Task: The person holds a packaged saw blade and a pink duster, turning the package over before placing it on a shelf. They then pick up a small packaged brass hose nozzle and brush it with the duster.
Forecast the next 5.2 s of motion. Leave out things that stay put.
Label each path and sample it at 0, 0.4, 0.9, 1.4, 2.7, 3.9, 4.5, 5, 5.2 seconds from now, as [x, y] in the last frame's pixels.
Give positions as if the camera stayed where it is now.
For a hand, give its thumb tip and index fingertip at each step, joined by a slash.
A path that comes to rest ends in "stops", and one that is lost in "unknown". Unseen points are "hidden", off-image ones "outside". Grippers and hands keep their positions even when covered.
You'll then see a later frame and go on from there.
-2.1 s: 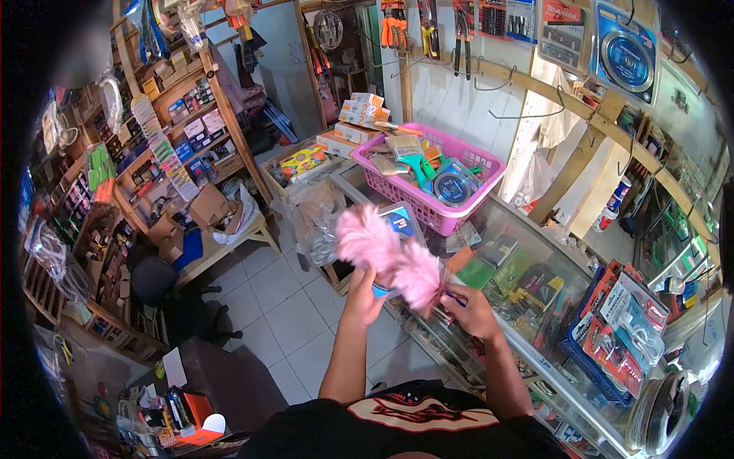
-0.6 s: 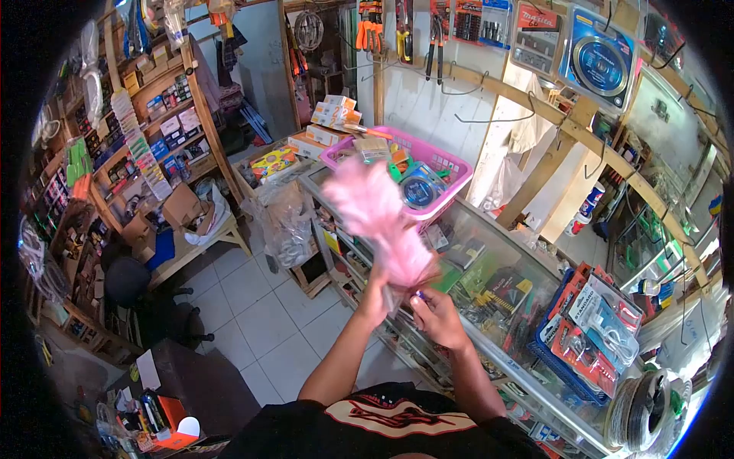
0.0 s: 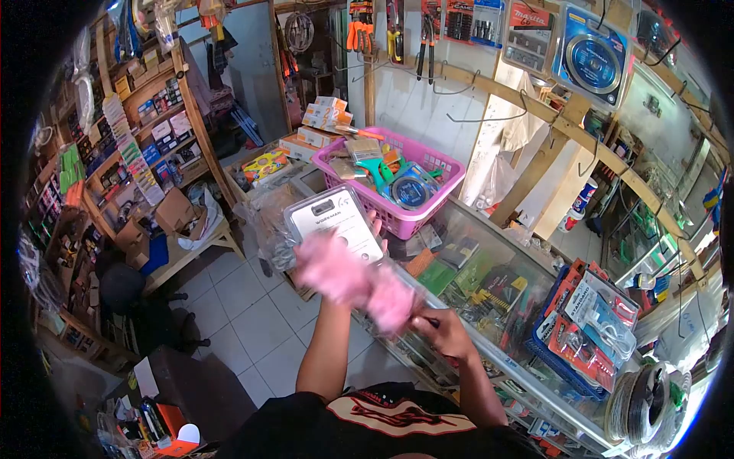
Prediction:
pink feather duster: [367, 288] [392, 253] [403, 234] [401, 236] [357, 273] [363, 287] [412, 230] [467, 237] [455, 239]
packaged blue saw blade: [337, 235] [342, 244] [362, 255] [347, 236] [345, 255] [326, 240] [360, 262] [380, 264] [394, 266]
left hand: [304, 235]/[348, 208] [301, 246]/[345, 211] [323, 258]/[361, 235] [305, 242]/[345, 211] [302, 252]/[356, 224] [283, 256]/[334, 207] [316, 268]/[367, 235] [343, 268]/[392, 236] [371, 274]/[402, 241]
right hand: [419, 316]/[418, 318] [420, 309]/[418, 312] [420, 290]/[420, 299] [421, 297]/[420, 306] [407, 311]/[404, 311] [415, 323]/[412, 322] [435, 279]/[432, 295] [456, 280]/[465, 272] [451, 280]/[463, 266]

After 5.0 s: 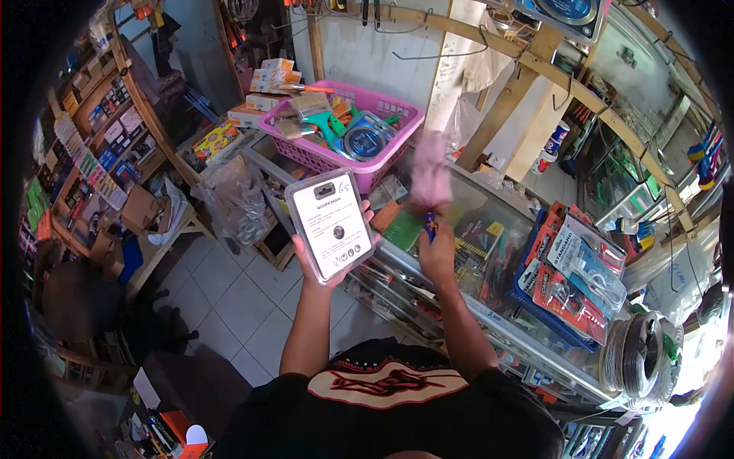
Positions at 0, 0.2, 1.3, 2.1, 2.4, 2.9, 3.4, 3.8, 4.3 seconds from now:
pink feather duster: [431, 184] [419, 187] stops
packaged blue saw blade: [331, 226] [348, 226] [580, 99] outside outside outside outside outside outside
left hand: [288, 238]/[342, 192] [321, 240]/[355, 196] [564, 174]/[573, 71] unknown
right hand: [424, 232]/[433, 222] [418, 233]/[431, 216] [649, 102]/[634, 103] unknown

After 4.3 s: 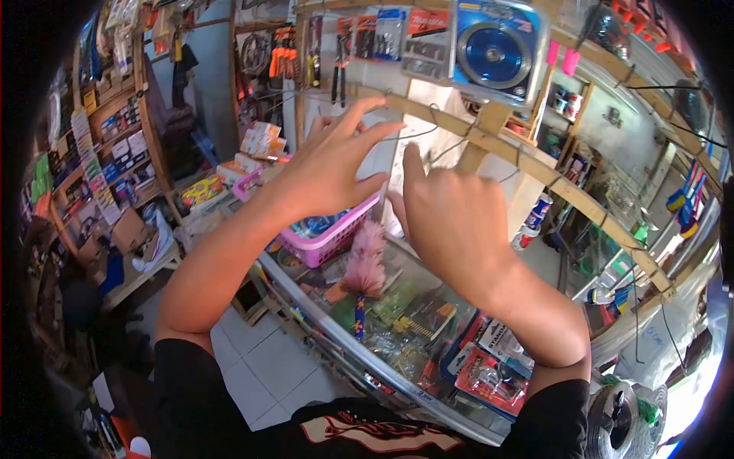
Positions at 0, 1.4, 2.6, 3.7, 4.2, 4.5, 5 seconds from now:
pink feather duster: [365, 270] [365, 270] [364, 264] [269, 295] [273, 302] [294, 280] [309, 265]
packaged blue saw blade: [321, 223] [317, 216] [287, 237] [249, 267] [245, 268] [234, 278] [244, 275]
left hand: [374, 180]/[399, 126] [305, 209]/[296, 200] [265, 244]/[268, 237] [220, 290]/[247, 275] [213, 287]/[245, 270] [214, 292]/[245, 275] [214, 285]/[248, 271]
right hand: [398, 197]/[421, 159] [331, 202]/[338, 195] [353, 300]/[361, 276] [318, 321]/[313, 313] [306, 340]/[310, 340] [310, 335]/[313, 333] [318, 333]/[322, 332]

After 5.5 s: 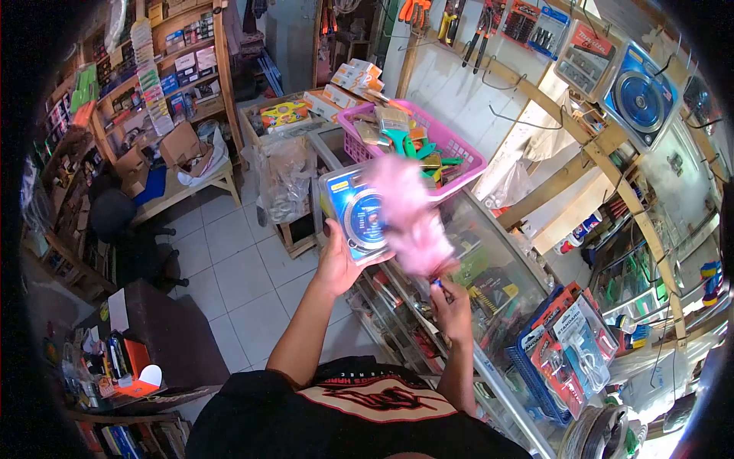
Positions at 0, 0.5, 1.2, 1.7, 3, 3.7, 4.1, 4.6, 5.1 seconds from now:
pink feather duster: [413, 223] [431, 237] [405, 271] [385, 264] [400, 221] [402, 210] [358, 234] [404, 204] [392, 211]
packaged blue saw blade: [361, 215] [372, 216] [357, 204] [350, 195] [366, 230] [352, 228] [350, 225] [325, 227] [330, 225]
left hand: [326, 218]/[366, 207] [331, 220]/[377, 213] [314, 215]/[351, 200] [309, 213]/[352, 197] [340, 233]/[369, 219] [341, 236]/[349, 217] [328, 240]/[338, 221] [304, 237]/[314, 220] [311, 232]/[320, 214]
right hand: [432, 289]/[430, 293] [450, 287]/[446, 300] [448, 313]/[449, 310] [429, 313]/[431, 308] [422, 291]/[424, 285] [419, 281]/[424, 277] [400, 283]/[407, 274] [403, 276]/[404, 275] [402, 276]/[405, 273]

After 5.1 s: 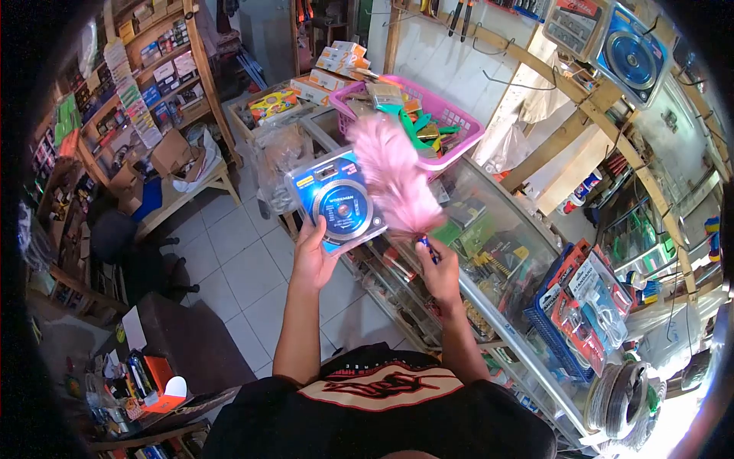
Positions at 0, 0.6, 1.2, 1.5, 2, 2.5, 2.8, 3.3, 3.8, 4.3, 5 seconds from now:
pink feather duster: [398, 184] [394, 230] [465, 203] [482, 182] [493, 170] [370, 175] [366, 239] [375, 249] [384, 242] [394, 215] [382, 219]
packaged blue saw blade: [338, 204] [331, 184] [362, 186] [430, 221] [428, 221] [364, 231] [334, 205] [332, 177] [348, 164] [389, 197] [374, 199]
left hand: [320, 214]/[327, 196] [321, 210]/[326, 191] [345, 197]/[342, 180] [411, 221]/[403, 207] [434, 237]/[393, 195] [345, 223]/[383, 203] [295, 212]/[332, 182] [287, 184]/[349, 144] [301, 176]/[361, 137] [348, 196]/[404, 176] [333, 203]/[383, 166]
right hand: [416, 247]/[419, 244] [438, 276]/[439, 268] [466, 261]/[457, 267] [468, 246]/[457, 244] [441, 247]/[457, 228] [406, 256]/[404, 244] [423, 270]/[420, 274] [432, 286]/[426, 284] [435, 289]/[433, 282] [435, 274]/[434, 270] [435, 268]/[431, 267]

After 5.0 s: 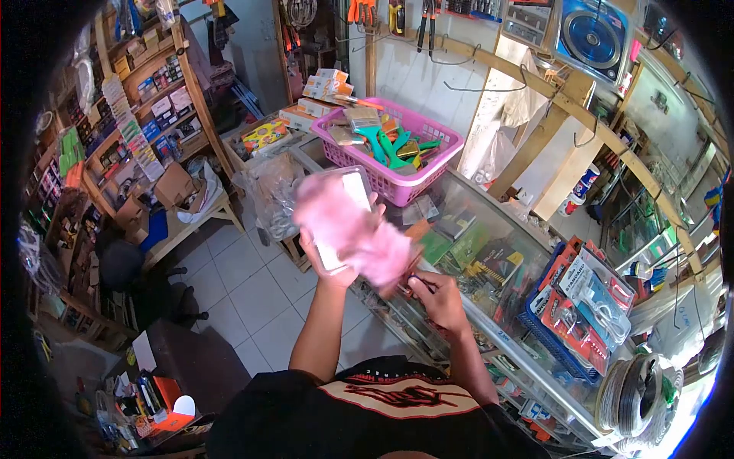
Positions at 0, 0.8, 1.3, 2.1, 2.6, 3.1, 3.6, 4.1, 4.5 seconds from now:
pink feather duster: [359, 236] [392, 244] [407, 228] [355, 215] [365, 226] [348, 210] [347, 205] [400, 168] [477, 184]
packaged blue saw blade: [341, 218] [322, 207] [329, 202] [351, 218] [323, 201] [343, 207] [336, 214] [380, 237] [400, 244]
left hand: [303, 224]/[348, 187] [270, 228]/[319, 181] [285, 217]/[324, 178] [322, 214]/[361, 197] [279, 214]/[324, 165] [303, 220]/[360, 180] [292, 226]/[329, 194] [336, 241]/[380, 218] [365, 241]/[410, 220]
right hand: [412, 280]/[410, 279] [430, 294]/[428, 299] [445, 282]/[443, 281] [406, 266]/[408, 273] [416, 274]/[414, 281] [386, 268]/[386, 285] [399, 255]/[400, 257] [430, 220]/[428, 231] [462, 234]/[470, 230]

